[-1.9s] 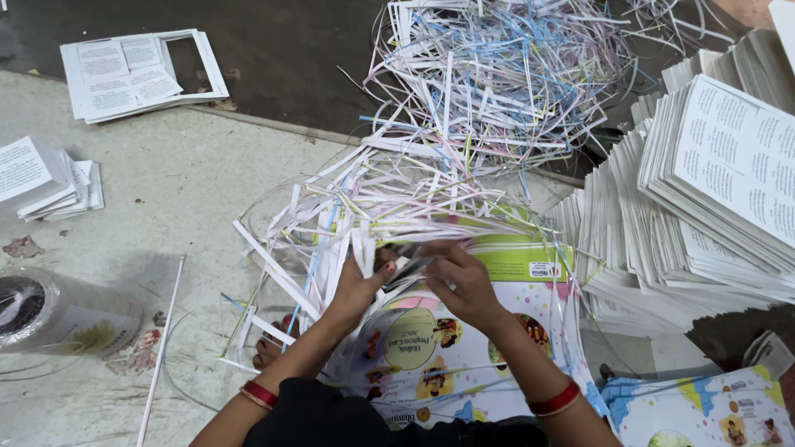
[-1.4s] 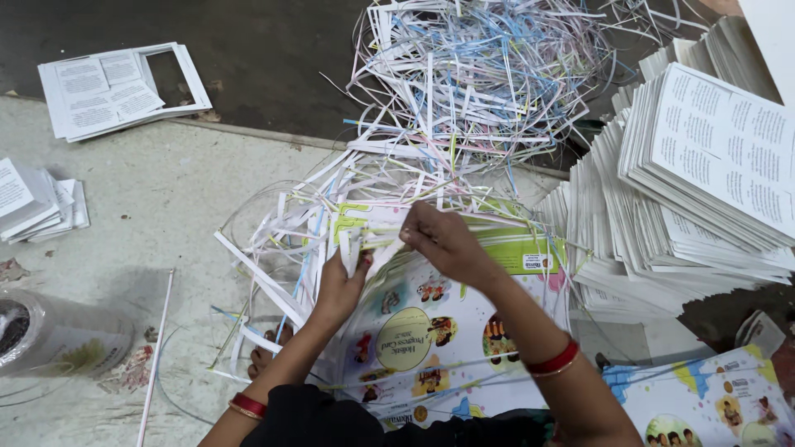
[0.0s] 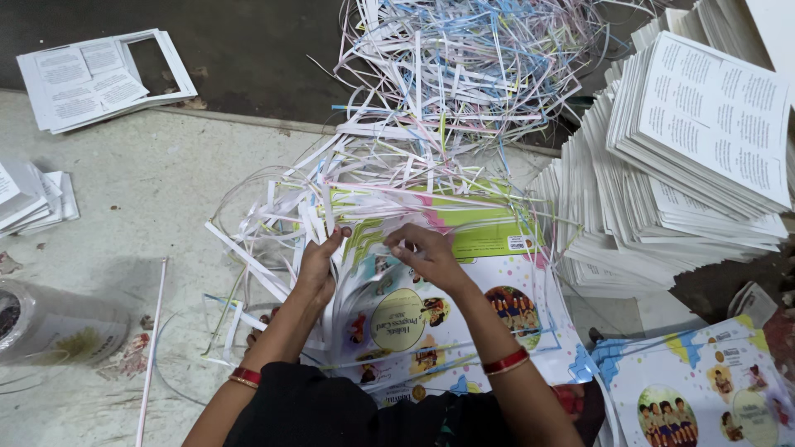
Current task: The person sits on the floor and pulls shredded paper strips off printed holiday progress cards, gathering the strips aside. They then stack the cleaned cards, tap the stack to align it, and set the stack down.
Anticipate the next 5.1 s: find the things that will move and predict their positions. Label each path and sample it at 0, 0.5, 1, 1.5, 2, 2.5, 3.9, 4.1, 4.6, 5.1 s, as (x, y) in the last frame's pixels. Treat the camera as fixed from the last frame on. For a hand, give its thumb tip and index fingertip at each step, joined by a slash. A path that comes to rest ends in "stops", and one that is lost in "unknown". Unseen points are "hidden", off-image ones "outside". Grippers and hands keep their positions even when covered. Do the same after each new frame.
bunch of white paper trim strips: (325, 226) (348, 231) (364, 239) (354, 230) (368, 225) (345, 229) (342, 233) (343, 231) (344, 234) (335, 233)
left hand: (338, 230)/(345, 232) (331, 227)/(363, 230) (385, 266)/(368, 219) (371, 241)/(378, 238) (362, 236)/(384, 240) (357, 234)/(371, 237) (355, 237)/(360, 233) (361, 238)/(367, 232) (356, 236)/(365, 234) (343, 229)/(352, 226)
right hand: (393, 252)/(390, 245) (370, 232)/(377, 230) (382, 232)/(388, 229) (373, 267)/(351, 212) (387, 216)/(374, 204) (387, 249)/(378, 217) (386, 276)/(387, 253) (385, 253)/(384, 234) (372, 212)/(375, 206) (382, 248)/(379, 233)

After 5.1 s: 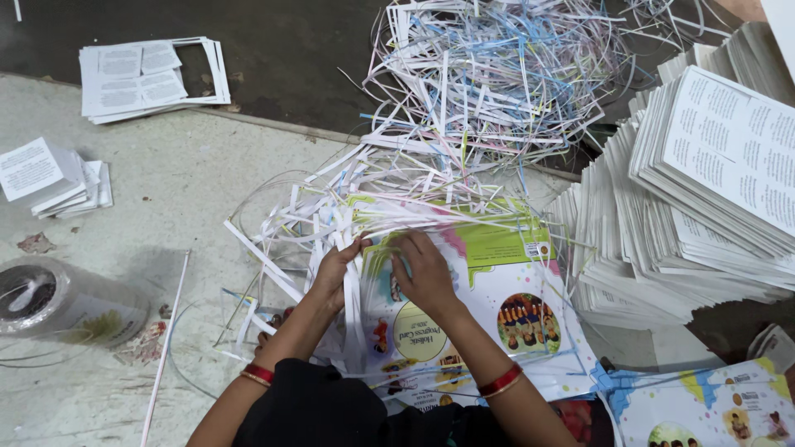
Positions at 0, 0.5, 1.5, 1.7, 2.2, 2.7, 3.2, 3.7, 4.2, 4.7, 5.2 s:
bunch of white paper trim strips: (350, 241) (348, 239) (369, 242) (365, 236) (361, 247) (351, 252) (352, 254) (349, 253) (362, 256) stops
left hand: (358, 237)/(368, 235) (355, 242)/(366, 234) (363, 239)/(381, 241) (361, 239)/(385, 244) (365, 247)/(376, 250) (359, 253)/(370, 251) (360, 263)/(370, 253) (358, 264)/(367, 253) (365, 261)/(373, 257) (367, 259)/(371, 261) (370, 262)/(374, 267)
right hand: (395, 259)/(394, 244) (383, 259)/(381, 247) (385, 246)/(387, 241) (364, 231)/(362, 223) (410, 275)/(406, 245) (422, 290)/(423, 277) (409, 285)/(410, 264) (418, 276)/(416, 262) (401, 259)/(399, 244) (408, 264)/(402, 249) (409, 270)/(410, 259)

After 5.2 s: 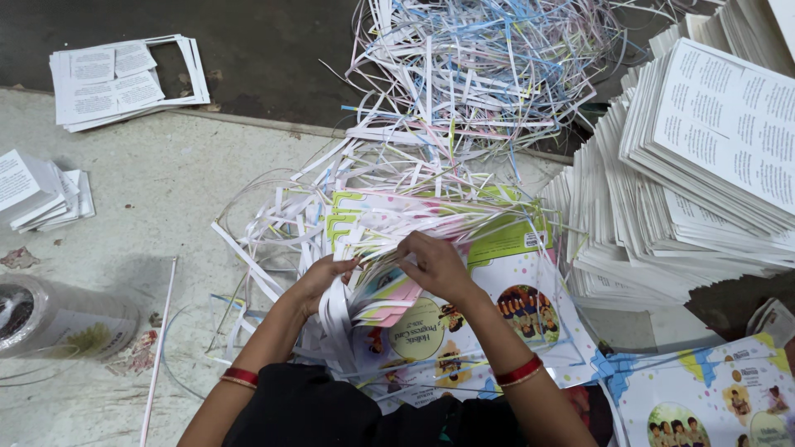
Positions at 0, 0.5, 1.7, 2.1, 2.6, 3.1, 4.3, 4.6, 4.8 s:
left hand: (360, 259)/(364, 263) (366, 257)/(372, 266) (369, 253)/(375, 250) (360, 254)/(376, 254) (356, 260)/(373, 261) (360, 256)/(379, 256) (362, 259)/(376, 257) (366, 259)/(379, 260) (365, 263)/(379, 263)
right hand: (399, 266)/(399, 254) (394, 273)/(399, 262) (357, 238)/(357, 225) (413, 296)/(409, 282) (396, 262)/(396, 256) (391, 267)/(390, 260) (366, 256)/(367, 247) (407, 286)/(411, 282) (395, 286)/(397, 271)

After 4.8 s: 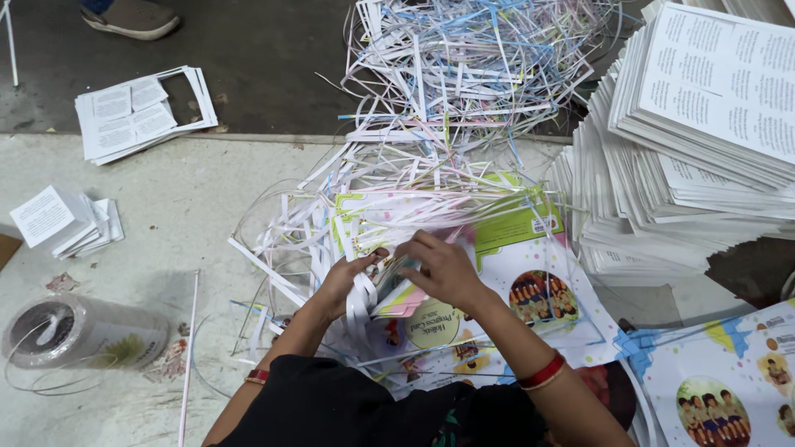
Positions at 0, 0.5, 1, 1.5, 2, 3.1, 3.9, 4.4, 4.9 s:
left hand: (374, 255)/(387, 255) (372, 252)/(384, 249) (377, 256)/(392, 253) (398, 258)/(408, 255) (381, 248)/(400, 248) (385, 261)/(399, 261) (388, 255)/(401, 259) stops
right hand: (402, 273)/(403, 259) (404, 276)/(401, 273) (397, 275)/(397, 268) (406, 270)/(408, 264) (375, 245)/(375, 243) (394, 279)/(389, 269) (399, 258)/(384, 247) (406, 283)/(401, 276) (394, 262)/(397, 259)

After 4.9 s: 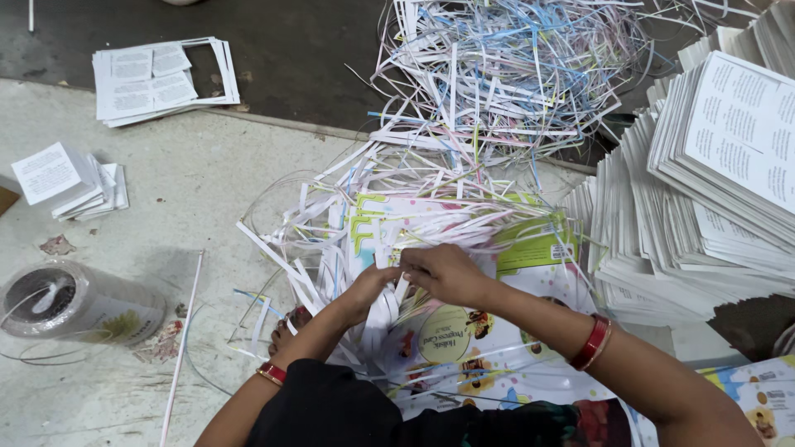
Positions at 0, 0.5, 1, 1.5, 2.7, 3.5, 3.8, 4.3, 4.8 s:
bunch of white paper trim strips: (391, 271) (387, 269) (384, 274) (383, 286) (386, 233) (357, 230) stops
left hand: (405, 271)/(419, 268) (401, 265)/(412, 273) (398, 262)/(414, 277) (406, 300)/(405, 289) (402, 250)/(387, 192) (375, 265)/(383, 272) (395, 272)/(396, 264) (406, 267)/(425, 248) (371, 227)/(372, 217)
right hand: (410, 275)/(413, 273) (394, 245)/(393, 242) (449, 303)/(430, 287) (442, 316)/(438, 296) (492, 318)/(475, 294) (417, 292)/(412, 255) (419, 293)/(421, 271) (408, 289)/(414, 264) (407, 284)/(405, 263)

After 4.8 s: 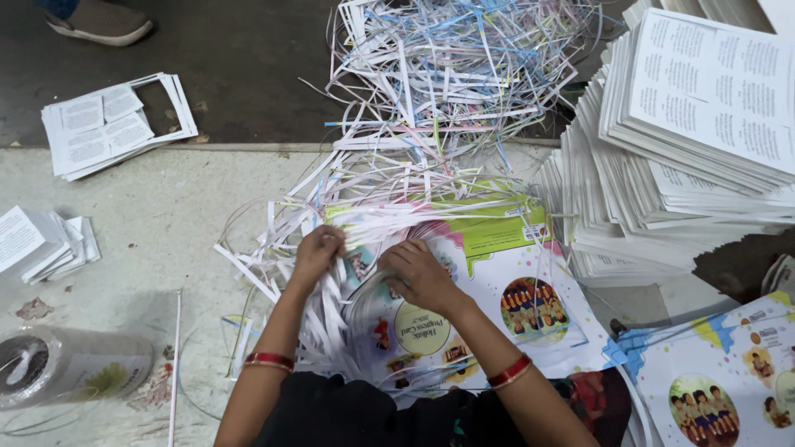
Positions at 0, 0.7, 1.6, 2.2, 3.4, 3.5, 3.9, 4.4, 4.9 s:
stack of colorful printed progress cards: (462, 310) (462, 303) (447, 301) (449, 303) (458, 309) stops
bunch of white paper trim strips: (335, 242) (319, 236) (319, 236) (319, 236) (319, 236) (319, 236) (319, 236) (319, 236) (331, 236)
left hand: (346, 234)/(345, 224) (375, 275)/(366, 258) (372, 288)/(368, 267) (352, 262)/(363, 258) (378, 286)/(364, 251) (377, 285)/(361, 249) (381, 284)/(364, 249) (355, 263)/(363, 249) (381, 279)/(381, 267)
right hand: (387, 284)/(381, 265) (409, 249)/(392, 230) (446, 243)/(448, 221) (380, 265)/(373, 248) (373, 261)/(368, 249) (371, 262)/(367, 250) (377, 272)/(379, 261) (374, 263)/(371, 253) (373, 219)/(372, 216)

